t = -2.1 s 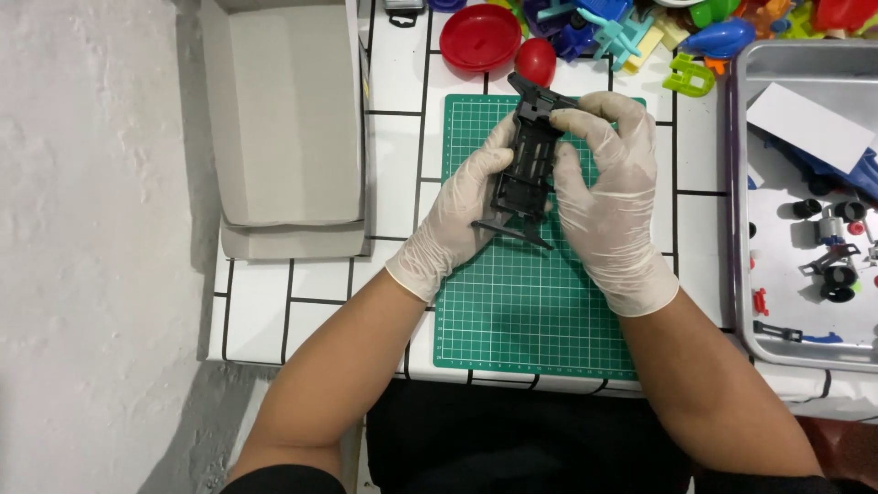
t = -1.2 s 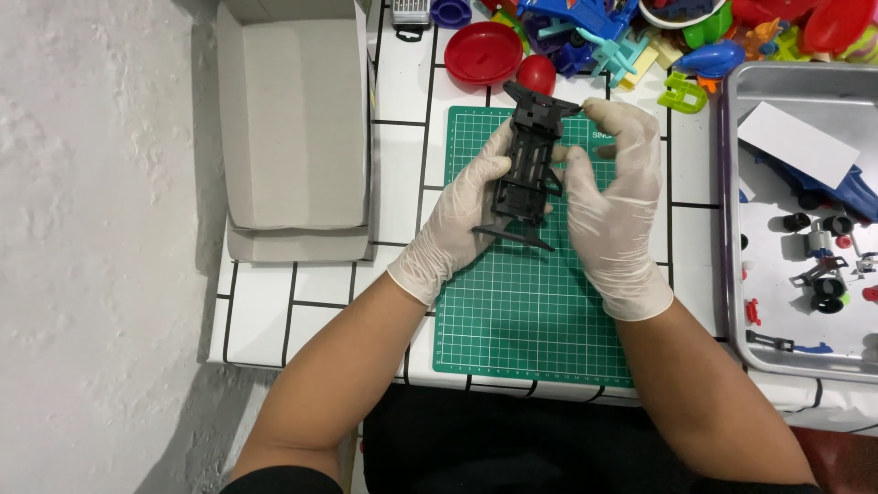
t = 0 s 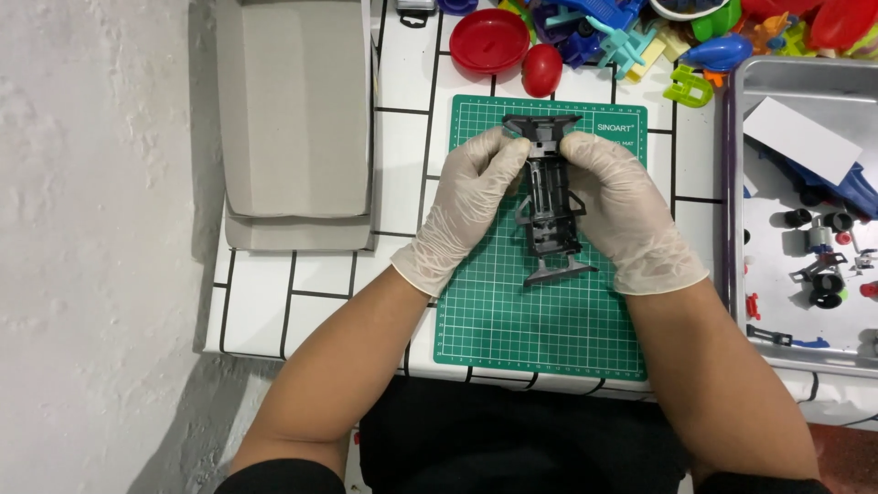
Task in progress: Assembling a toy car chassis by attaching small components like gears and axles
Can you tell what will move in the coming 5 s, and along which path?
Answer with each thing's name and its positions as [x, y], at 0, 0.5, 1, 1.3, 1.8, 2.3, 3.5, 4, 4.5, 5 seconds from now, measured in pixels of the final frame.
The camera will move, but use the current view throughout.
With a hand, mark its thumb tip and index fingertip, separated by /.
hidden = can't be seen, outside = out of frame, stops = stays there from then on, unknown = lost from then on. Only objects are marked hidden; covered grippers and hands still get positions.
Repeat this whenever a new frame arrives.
black toy car chassis: [549, 196] [535, 196] [532, 189] [533, 183] [539, 178] [546, 169] [540, 160] [540, 160] [531, 157] [522, 140]
small metal contact strip: hidden hidden hidden hidden hidden [867, 256] [867, 256] outside [703, 203] [584, 146]
left hand: [528, 143]/[520, 174] [521, 138]/[514, 174] [526, 137]/[512, 168] [525, 132]/[514, 161] [530, 130]/[539, 145] [539, 149]/[570, 163] [525, 137]/[566, 138] [525, 137]/[565, 138] [516, 131]/[560, 136] [503, 114]/[546, 121]
right hand: [557, 150]/[552, 145] [555, 155]/[559, 154] [549, 148]/[552, 147] [554, 133]/[552, 136] [569, 136]/[566, 139] [580, 125]/[572, 133] [860, 284]/outside outside [712, 208]/[708, 203] [590, 157]/[586, 136]

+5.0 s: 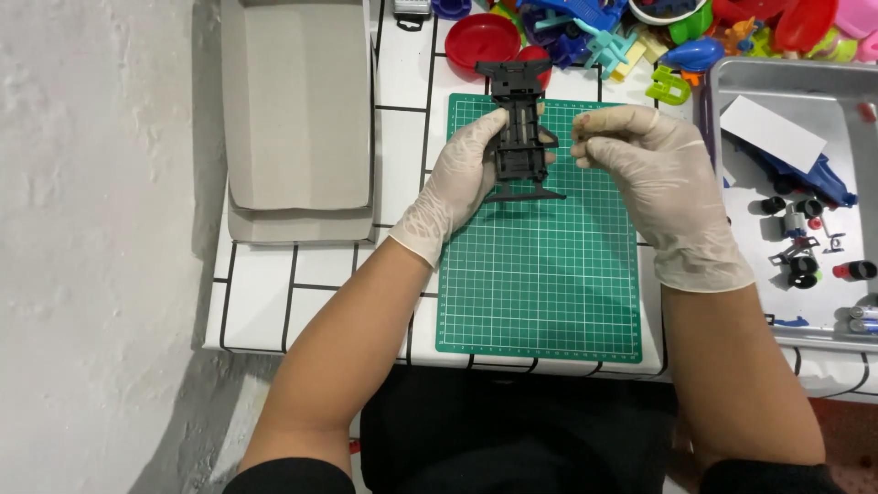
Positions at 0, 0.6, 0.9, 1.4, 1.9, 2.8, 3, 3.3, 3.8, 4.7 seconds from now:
small metal contact strip: [579, 134] [568, 148] [557, 153] [545, 164] [562, 151] [546, 167] [537, 168] [528, 165] [525, 167] [518, 171]
left hand: [502, 105]/[542, 112] [558, 146]/[548, 118] [563, 158]/[550, 130] [552, 150]/[542, 127] [531, 121]/[550, 121] [510, 114]/[545, 134] [509, 113]/[542, 130] [514, 119]/[542, 103] [518, 127]/[537, 99] [515, 123]/[535, 100]
right hand: [586, 144]/[582, 124] [567, 154]/[582, 131] [551, 164]/[564, 145] [547, 176]/[548, 160] [573, 150]/[575, 146] [553, 159]/[552, 165] [546, 164]/[544, 165] [538, 164]/[538, 162] [534, 165]/[534, 164] [530, 173]/[528, 153]

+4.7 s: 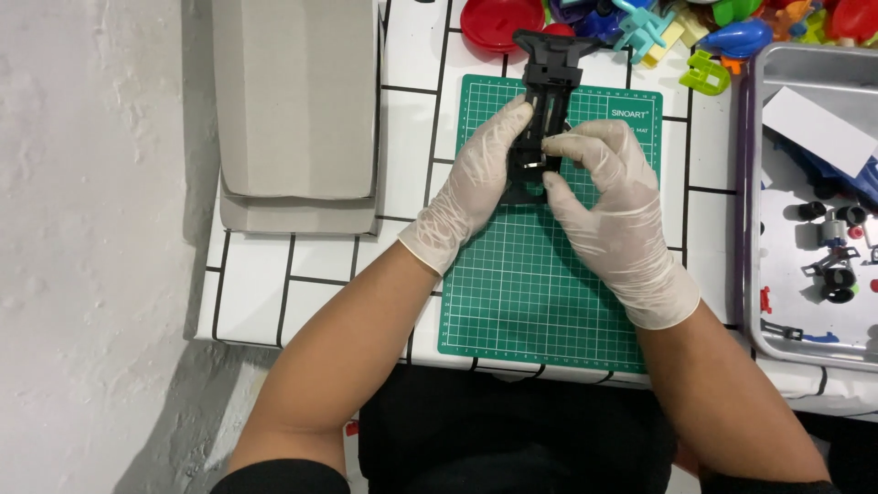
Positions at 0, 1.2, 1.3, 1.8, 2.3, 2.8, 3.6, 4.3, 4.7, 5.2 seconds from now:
black toy car chassis: [545, 119] [528, 115] [529, 116] [532, 116] [531, 115] [534, 117] [543, 121] [541, 125] [553, 138] [546, 137]
small metal contact strip: [534, 165] [521, 156] [529, 157] [525, 161] [526, 157] [536, 159] [537, 163] [539, 164] [550, 176] [540, 177]
left hand: [533, 110]/[556, 85] [501, 104]/[532, 97] [500, 104]/[533, 102] [513, 104]/[543, 100] [510, 103]/[536, 96] [495, 107]/[516, 96] [515, 114]/[529, 92] [514, 115]/[532, 94] [536, 127]/[547, 119] [530, 130]/[541, 120]
right hand: [548, 167]/[546, 146] [536, 168]/[528, 145] [537, 169]/[535, 133] [535, 175]/[536, 159] [534, 173]/[537, 148] [531, 187]/[564, 116] [520, 195]/[554, 129] [642, 160]/[647, 151] outside [877, 272]/[869, 238]

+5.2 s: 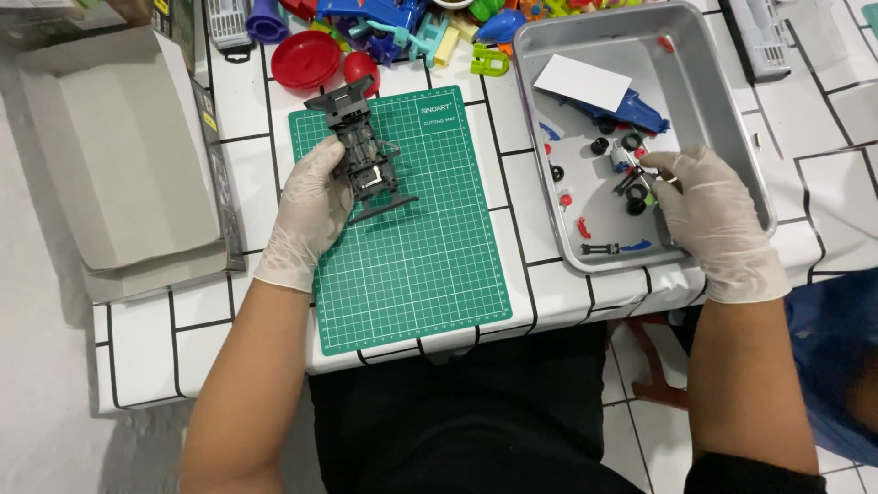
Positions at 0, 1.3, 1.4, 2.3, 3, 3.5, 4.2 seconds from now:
small copper contact piece: [648, 170] hidden hidden [458, 215] [363, 179] [365, 178] [356, 176]
left hand: [342, 146]/[352, 136] [342, 149]/[337, 134] [346, 148]/[340, 132] [354, 149]/[366, 130] [360, 145]/[382, 137] stops
right hand: [654, 182]/[644, 157] [567, 213]/[567, 205] [563, 211]/[565, 205] [459, 222]/[464, 221] [375, 186]/[367, 181] [373, 178]/[366, 173] [368, 169]/[354, 166]

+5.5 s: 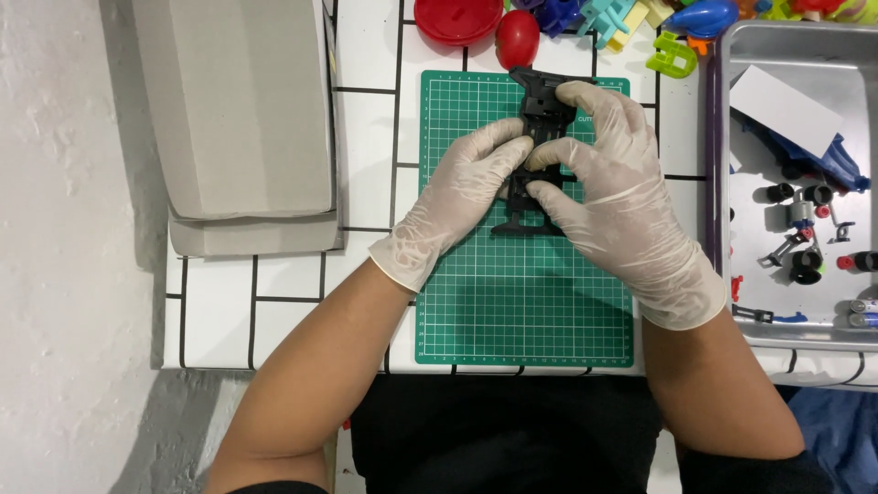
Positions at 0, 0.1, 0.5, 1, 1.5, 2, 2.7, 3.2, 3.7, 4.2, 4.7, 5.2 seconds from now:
black toy car chassis: [540, 151] [540, 151] [541, 151] [539, 151] [540, 151] [538, 150] [538, 142] [517, 124] [516, 122] [507, 128] [498, 122] [506, 128]
small metal contact strip: hidden hidden hidden hidden hidden hidden [532, 183] [513, 165] [515, 164] [504, 170] stops
small copper contact piece: hidden hidden hidden hidden hidden hidden [528, 171] [505, 151] [506, 151] [495, 157] stops
left hand: [528, 141]/[544, 134] [529, 143]/[544, 135] [529, 141]/[543, 131] [528, 140]/[544, 136] [527, 141]/[543, 136] [528, 140]/[544, 126] [520, 131]/[537, 122] [498, 113]/[514, 98] [485, 102]/[514, 92] [476, 97]/[543, 100] [476, 101]/[536, 95] [483, 97]/[543, 106]
right hand: [534, 181]/[533, 161] [536, 182]/[534, 164] [536, 183]/[532, 158] [537, 178]/[535, 160] [535, 171]/[536, 157] [534, 179]/[532, 154] [582, 160]/[571, 132] [511, 211]/[559, 108] [512, 213]/[551, 118] [502, 218]/[539, 129] [604, 167]/[591, 181] [859, 222]/[859, 202]

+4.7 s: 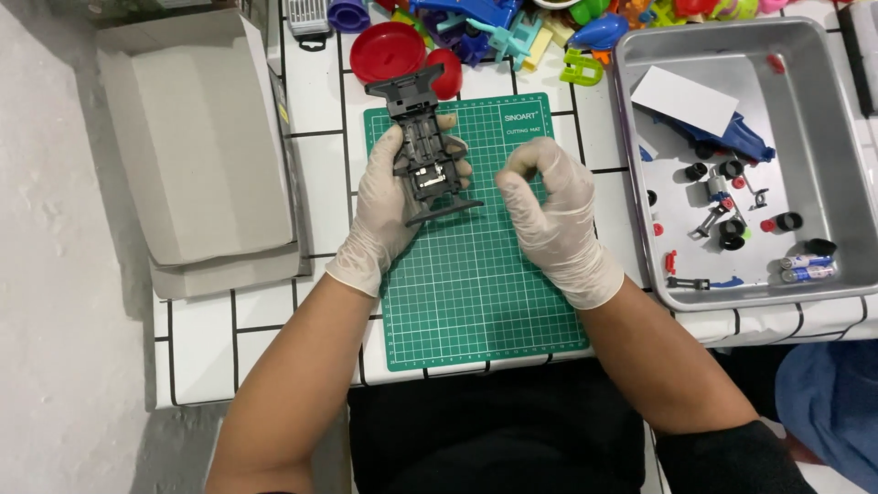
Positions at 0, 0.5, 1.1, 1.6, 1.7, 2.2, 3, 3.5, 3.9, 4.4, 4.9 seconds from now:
black toy car chassis: [424, 143] [431, 146] [438, 155] [438, 174] [436, 175] [432, 178] [420, 182] [418, 180] [421, 182] [421, 172] [421, 172]
small metal contact strip: [432, 178] [436, 182] [439, 189] [436, 208] [436, 207] [433, 208] [422, 210] hidden hidden hidden hidden
small silver and blue motor: [718, 189] [718, 189] [720, 183] [704, 193] [702, 196] [674, 213] [667, 216] [707, 212] [695, 228] [546, 196] [512, 188]
left hand: [402, 127]/[454, 116] [407, 123]/[462, 124] [414, 129]/[460, 128] [426, 153]/[414, 178] [424, 154]/[425, 164] [423, 157]/[411, 146] [407, 163]/[388, 144] [409, 163]/[399, 157] [410, 164]/[403, 168] [471, 183]/[468, 160] [488, 205]/[489, 184]
right hand: [508, 167]/[506, 182] [745, 186]/[740, 169] [721, 184]/[727, 185] [701, 191]/[714, 189] [696, 198]/[711, 176] [667, 219]/[676, 201] [667, 226]/[668, 192] [698, 220]/[687, 197] [685, 238]/[675, 223] [528, 219]/[513, 184] [510, 197]/[499, 175]

